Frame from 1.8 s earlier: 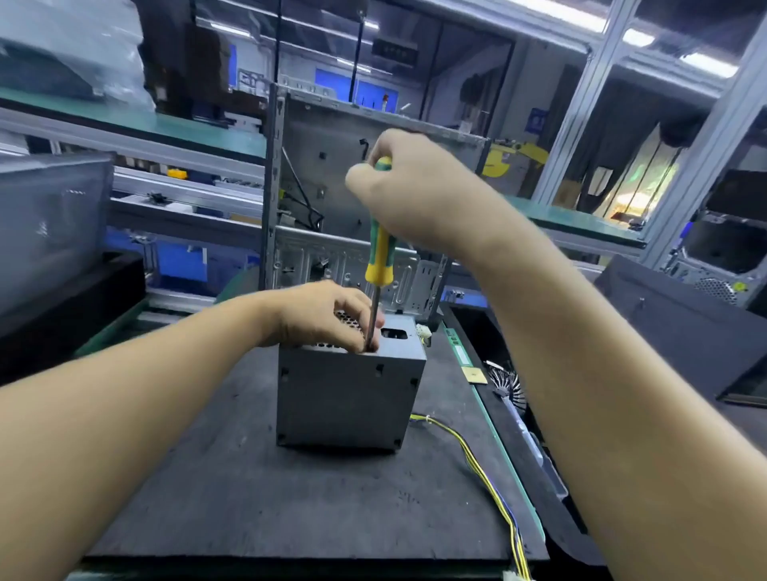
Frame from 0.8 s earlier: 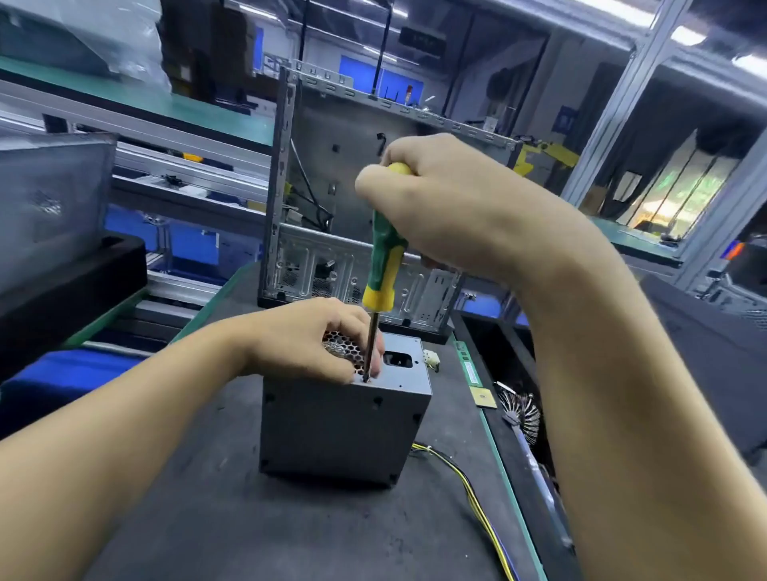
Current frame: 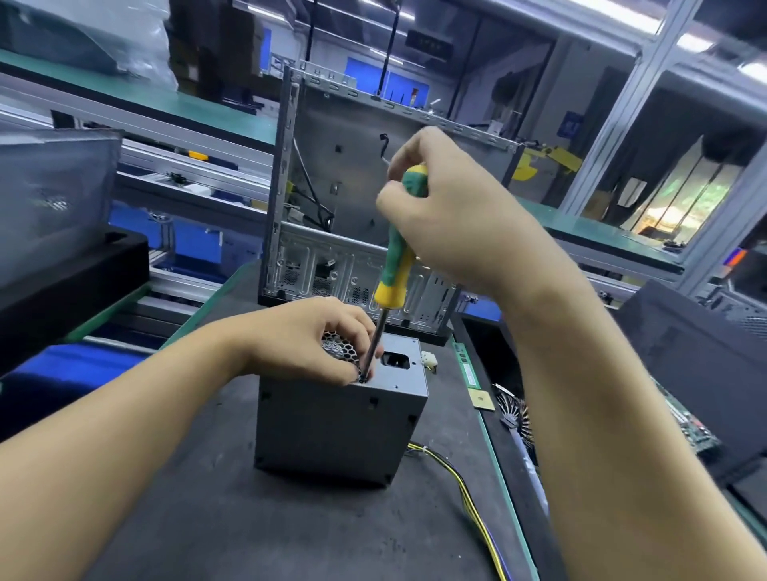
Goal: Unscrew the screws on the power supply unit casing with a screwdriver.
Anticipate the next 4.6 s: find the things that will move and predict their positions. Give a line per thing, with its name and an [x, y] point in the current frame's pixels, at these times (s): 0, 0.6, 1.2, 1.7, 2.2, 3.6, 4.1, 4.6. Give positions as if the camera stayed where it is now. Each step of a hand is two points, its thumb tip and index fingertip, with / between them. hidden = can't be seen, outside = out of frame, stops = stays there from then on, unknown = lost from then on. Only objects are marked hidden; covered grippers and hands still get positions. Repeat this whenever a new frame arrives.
green and yellow screwdriver: [391, 287] [392, 288] [388, 285] [382, 288] [388, 286] [424, 267] [527, 292] [686, 395]
left hand: [350, 376]/[366, 380] [348, 375]/[367, 379] [360, 379]/[360, 375] [351, 375]/[368, 377] [366, 381]/[360, 375] [372, 380]/[364, 378] [451, 382]/[447, 380] [589, 474]/[595, 472]
right hand: [382, 181]/[388, 181] [391, 170]/[398, 184] [383, 170]/[392, 174] [375, 177]/[379, 189] [387, 184]/[378, 192] [433, 179]/[421, 140] [540, 214]/[531, 179] [684, 318]/[684, 297]

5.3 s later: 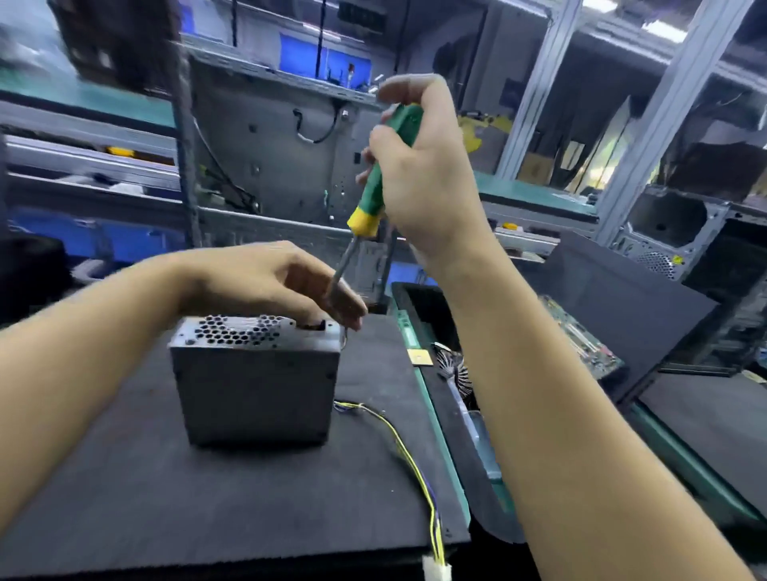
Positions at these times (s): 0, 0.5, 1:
green and yellow screwdriver: [366, 218] [217, 237] [211, 242]
left hand: [316, 330]/[359, 321] [206, 331]/[226, 321] [204, 326]/[218, 318]
right hand: [387, 142]/[380, 107] [212, 156]/[197, 123] [204, 162]/[192, 133]

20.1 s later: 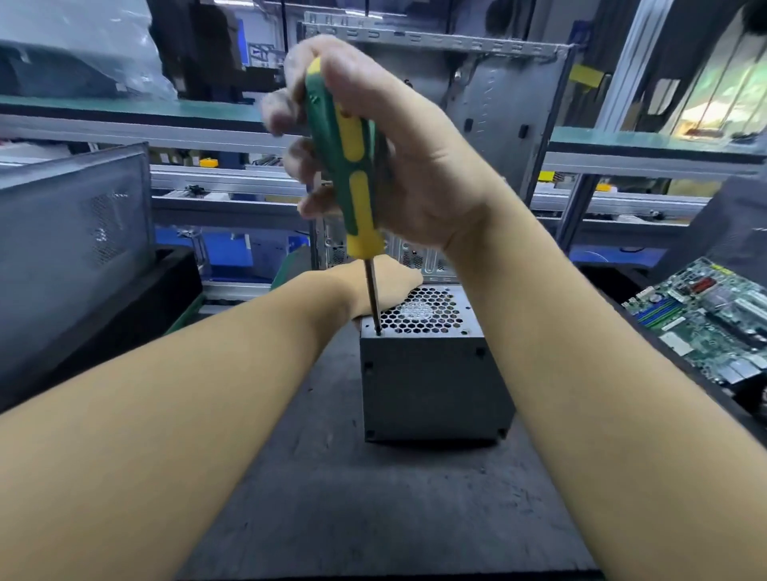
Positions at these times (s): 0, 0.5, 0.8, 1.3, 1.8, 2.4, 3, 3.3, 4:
green and yellow screwdriver: hidden [366, 226] [358, 227] [376, 222] [381, 224] [519, 183] outside outside [654, 192]

